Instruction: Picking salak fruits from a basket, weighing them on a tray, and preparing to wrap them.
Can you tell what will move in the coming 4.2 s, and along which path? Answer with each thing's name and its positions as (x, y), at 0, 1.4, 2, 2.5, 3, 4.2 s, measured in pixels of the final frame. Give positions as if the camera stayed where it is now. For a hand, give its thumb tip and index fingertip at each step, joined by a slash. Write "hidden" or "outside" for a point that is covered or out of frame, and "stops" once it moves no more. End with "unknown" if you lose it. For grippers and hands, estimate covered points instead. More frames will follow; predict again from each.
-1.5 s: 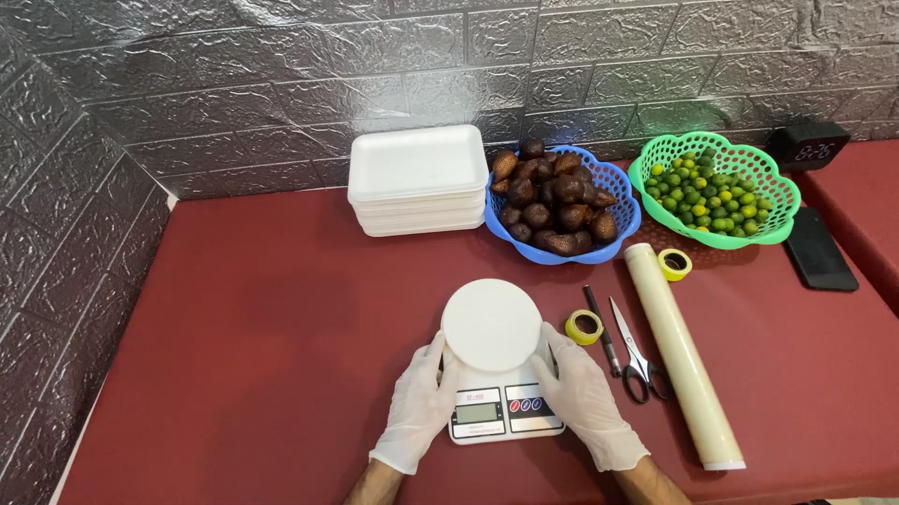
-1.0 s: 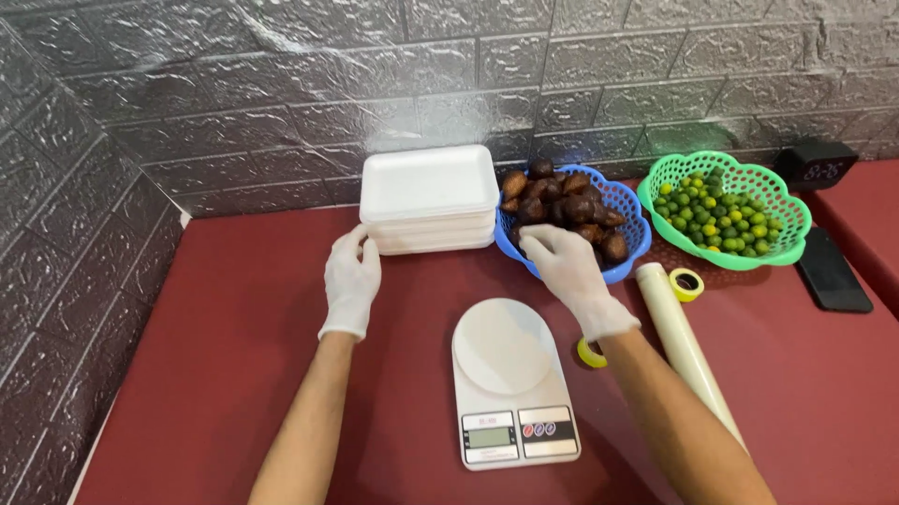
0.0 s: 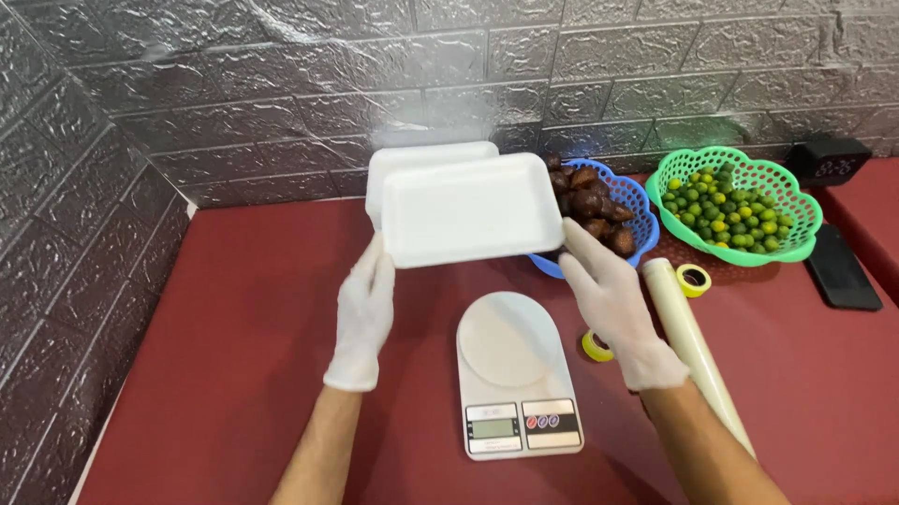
white foam tray: (471, 210) (516, 330) stops
left hand: (385, 253)/(379, 229) (439, 374)/(425, 344) (424, 360)/(416, 337) (421, 341)/(423, 323) (406, 343)/(418, 326) (398, 347)/(411, 327)
right hand: (562, 255)/(564, 217) (586, 393)/(618, 349) (534, 414)/(610, 352) (586, 379)/(635, 348) (609, 391)/(634, 355) (618, 387)/(616, 359)

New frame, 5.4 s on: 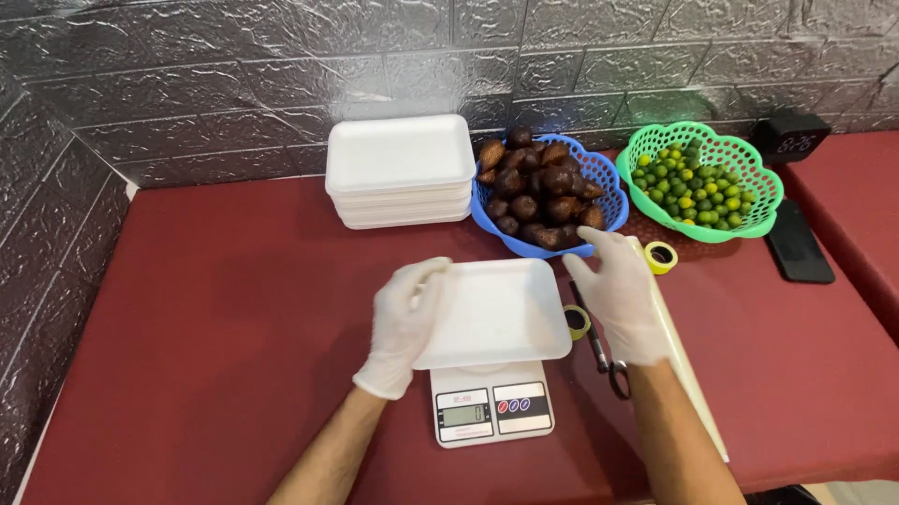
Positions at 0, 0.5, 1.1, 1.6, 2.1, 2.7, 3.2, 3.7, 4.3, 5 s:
small teardrop salak fruit: (549, 238) (550, 244) (486, 288) stops
round dark salak fruit: (556, 180) (556, 180) (556, 180) (556, 180) (556, 180) (556, 180) (553, 181) (545, 213) (503, 315) (486, 332)
left hand: (442, 277)/(447, 263) (501, 273)/(504, 261) (482, 303)/(473, 272) (480, 305)/(470, 295) (483, 302)/(473, 286) (486, 306)/(470, 300) (500, 273)/(496, 263) (527, 233)/(533, 199) (498, 323)/(495, 292) (488, 343)/(479, 315)
right hand: (567, 258)/(581, 231) (541, 264)/(553, 231) (496, 296)/(472, 271) (500, 296)/(472, 269) (488, 303)/(472, 264) (565, 201)/(575, 171) (552, 195)/(566, 167) (546, 232)/(561, 199) (498, 335)/(510, 296) (483, 353)/(489, 312)

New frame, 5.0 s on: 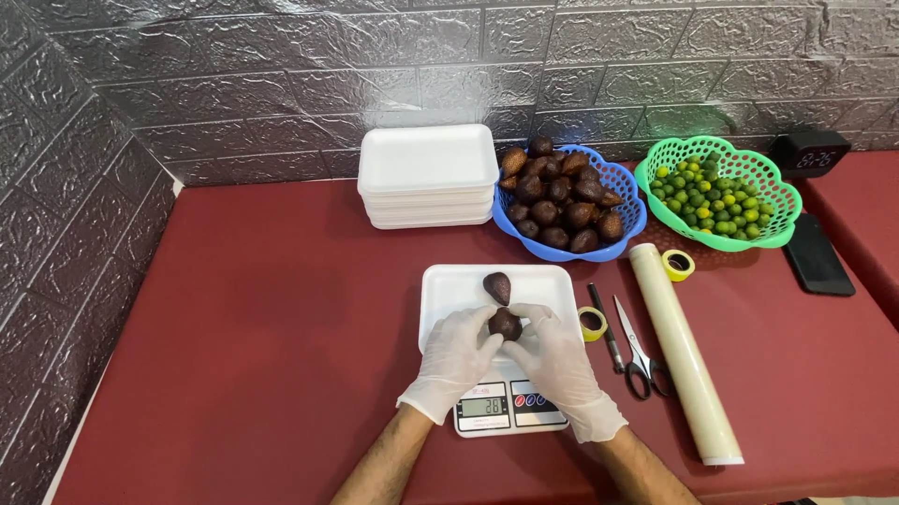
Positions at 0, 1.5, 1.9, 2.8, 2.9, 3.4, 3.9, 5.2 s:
pointed dark salak fruit: hidden (592, 189) (589, 195) (533, 270) (533, 273) (528, 285) stops
left hand: (505, 339)/(497, 312) (553, 210)/(551, 203) (568, 203)/(575, 181) (530, 287)/(521, 261) (525, 291)/(519, 264) (504, 294)/(513, 270) (501, 295)/(512, 275) (574, 228)/(583, 205)
right hand: (500, 349)/(507, 309) (588, 202)/(586, 180) (599, 212)/(601, 181) (549, 284)/(530, 253) (548, 284)/(524, 255) (537, 291)/(511, 271) (534, 307)/(514, 271) (579, 230)/(583, 204)

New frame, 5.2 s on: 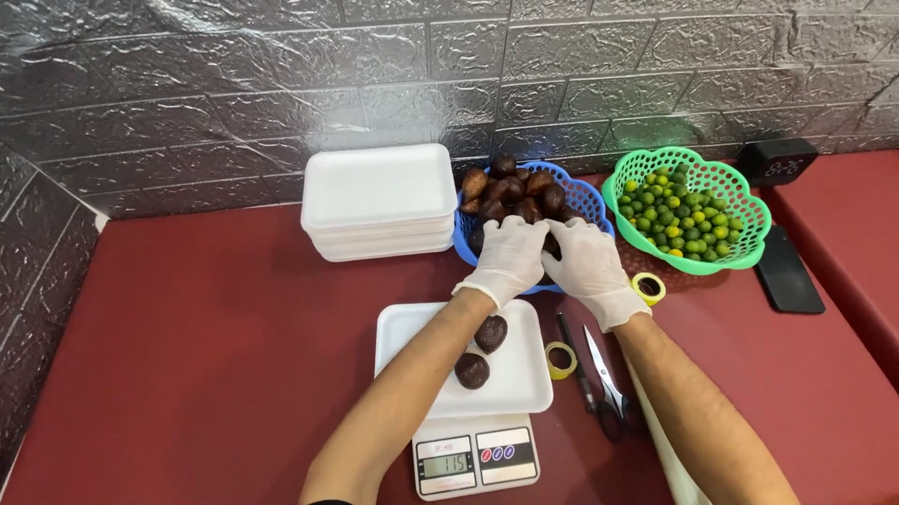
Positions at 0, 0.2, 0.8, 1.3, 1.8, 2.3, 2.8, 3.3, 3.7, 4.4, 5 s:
plump brown salak fruit: (552, 243) (551, 249) (522, 367) (504, 372) stops
reddish-brown salak fruit: hidden hidden hidden hidden hidden hidden (508, 235) (507, 235) (466, 284) (424, 339) (427, 337)
left hand: (537, 252)/(545, 226) (538, 256)/(547, 235) (499, 370)/(496, 350) (469, 381)/(471, 352) (463, 386)/(470, 359) (469, 355)/(471, 341) (494, 244)/(499, 237) (490, 237)/(499, 221) (460, 289)/(462, 260) (433, 340)/(439, 308) (436, 340)/(434, 313)
right hand: (542, 254)/(545, 226) (542, 262)/(547, 225) (521, 392)/(509, 347) (498, 398)/(491, 349) (495, 390)/(484, 350) (525, 345)/(519, 324) (516, 247)/(516, 218) (516, 246)/(519, 221) (476, 288)/(476, 259) (441, 339)/(428, 318) (454, 333)/(430, 311)

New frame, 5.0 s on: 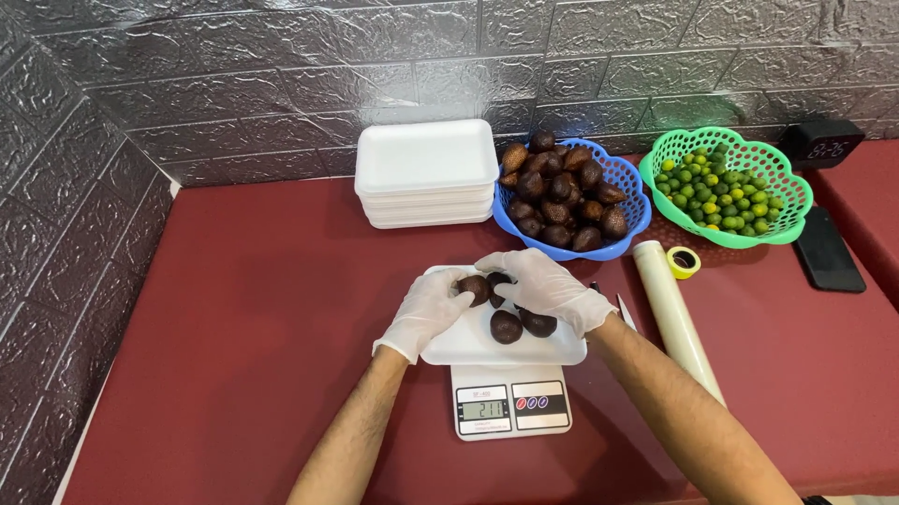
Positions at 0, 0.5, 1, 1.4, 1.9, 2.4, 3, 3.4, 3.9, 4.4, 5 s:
very dark salak fruit: hidden hidden (528, 193) (528, 191) (509, 227) (474, 310) (472, 323) stops
left hand: (480, 296)/(476, 274) (479, 288)/(468, 268) (514, 197)/(519, 182) (515, 196)/(519, 177) (490, 238)/(503, 211) (467, 326)/(461, 287) (466, 336)/(465, 307) (464, 338)/(466, 310) (459, 327)/(457, 300) (483, 272)/(483, 253) (548, 215)/(550, 215)
right hand: (496, 291)/(474, 270) (558, 216)/(551, 201) (529, 207)/(531, 176) (533, 202)/(538, 172) (508, 241)/(520, 212) (482, 327)/(481, 288) (478, 340)/(477, 306) (476, 346)/(478, 309) (495, 325)/(496, 290) (616, 231)/(615, 212) (613, 231)/(619, 205)

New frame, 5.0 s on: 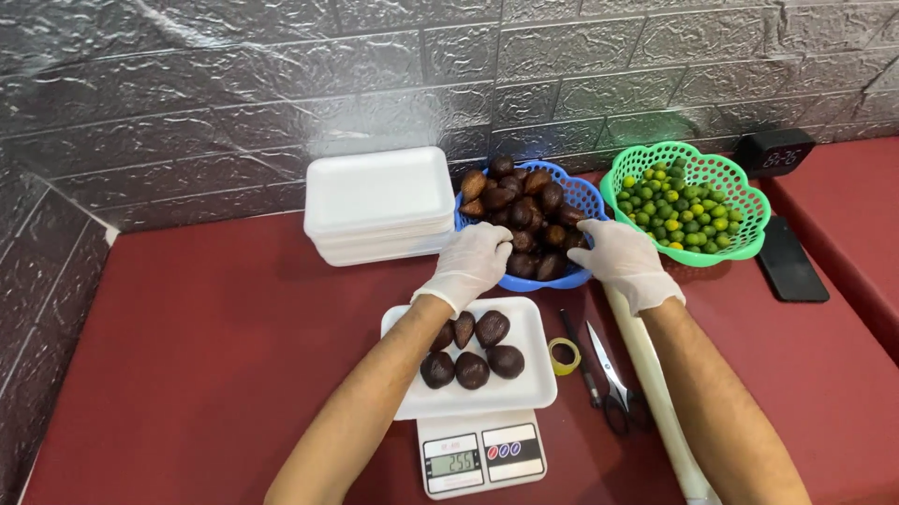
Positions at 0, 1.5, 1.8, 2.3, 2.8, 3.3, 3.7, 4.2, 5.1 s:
round dark salak fruit: (471, 370) (471, 370) (471, 370) (471, 370) (471, 370) (471, 370) (471, 370) (465, 373) (452, 377)
plump brown salak fruit: (506, 361) (506, 361) (506, 361) (506, 361) (506, 361) (506, 361) (506, 361) (495, 381) (484, 369)
tapered brown salak fruit: (577, 241) (524, 337) (519, 337) (519, 340) (519, 340) (516, 340) (502, 349) (503, 350) (505, 340)
left hand: (508, 243)/(511, 241) (521, 340)/(526, 320) (518, 339)/(525, 312) (502, 332)/(504, 305) (439, 347)/(435, 316) (440, 379)/(435, 341) (431, 379)/(431, 343) (471, 391)/(467, 362) (443, 346)/(450, 341)
right hand: (575, 253)/(579, 225) (527, 355)/(514, 318) (529, 346)/(517, 305) (539, 341)/(527, 302) (537, 352)/(528, 311) (528, 356)/(515, 318) (514, 370)/(500, 330) (489, 410)/(497, 369) (489, 344)/(500, 317)

